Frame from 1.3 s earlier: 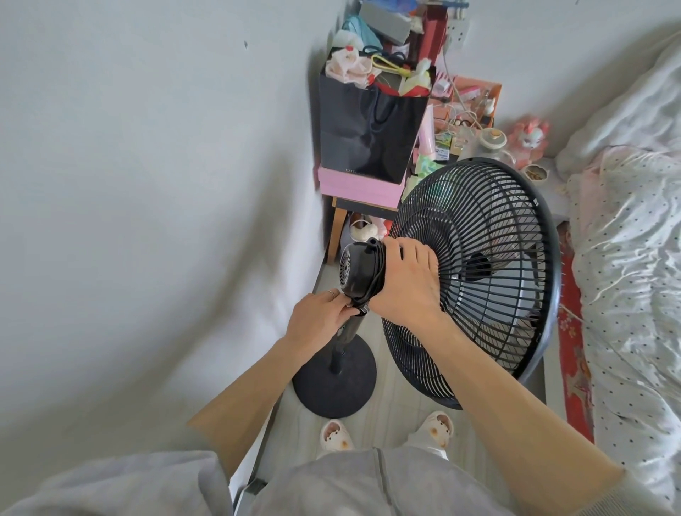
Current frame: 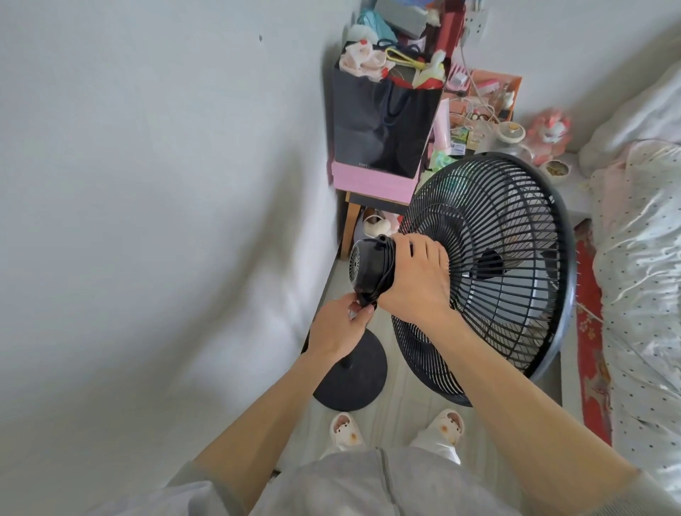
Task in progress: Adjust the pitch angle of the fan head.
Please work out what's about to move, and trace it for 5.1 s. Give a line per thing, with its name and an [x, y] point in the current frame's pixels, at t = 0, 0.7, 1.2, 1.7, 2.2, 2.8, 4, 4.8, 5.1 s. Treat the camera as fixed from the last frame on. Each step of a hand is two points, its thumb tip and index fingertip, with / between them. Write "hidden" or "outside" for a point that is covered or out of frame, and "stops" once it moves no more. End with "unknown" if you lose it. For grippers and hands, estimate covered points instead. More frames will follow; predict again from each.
black pedestal fan: [455, 279] [445, 281] [442, 284] [433, 279] [446, 288] [439, 284] [440, 289] [435, 289] [456, 300]
left hand: [369, 302]/[365, 303] [362, 310]/[360, 309] [357, 305]/[354, 304] [347, 309]/[345, 291] [356, 312]/[358, 303] [338, 309]/[347, 298] [335, 292]/[347, 277] [339, 311]/[344, 310] [357, 318]/[360, 315]
right hand: [386, 295]/[398, 239] [367, 345]/[375, 328] [365, 338]/[372, 328] [361, 345]/[369, 328] [367, 321]/[371, 319] [368, 341]/[364, 321] [357, 323]/[357, 325] [358, 336]/[355, 339] [357, 334]/[357, 350]

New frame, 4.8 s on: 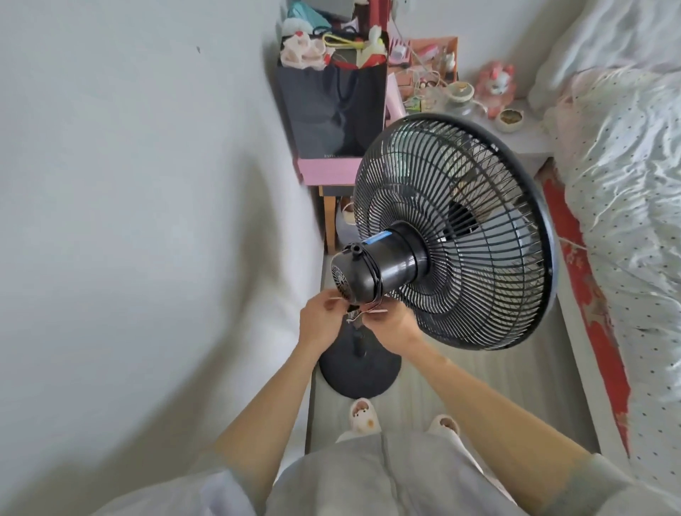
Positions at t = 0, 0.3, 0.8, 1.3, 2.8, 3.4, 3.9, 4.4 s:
black pedestal fan: [428, 253] [451, 258] [447, 256] [451, 263] [459, 251] [440, 246] [444, 250] [450, 249]
left hand: [342, 298]/[347, 296] [361, 299]/[363, 296] [361, 300]/[363, 298] [367, 314]/[366, 313] [376, 300]/[373, 307] [370, 299]/[369, 293] [363, 297]/[366, 288] [323, 263]/[331, 257]
right hand: [367, 316]/[365, 320] [366, 315]/[369, 329] [377, 319]/[376, 316] [379, 314]/[379, 320] [399, 307]/[394, 309] [379, 294]/[378, 293] [381, 301]/[377, 297] [418, 274]/[413, 270]

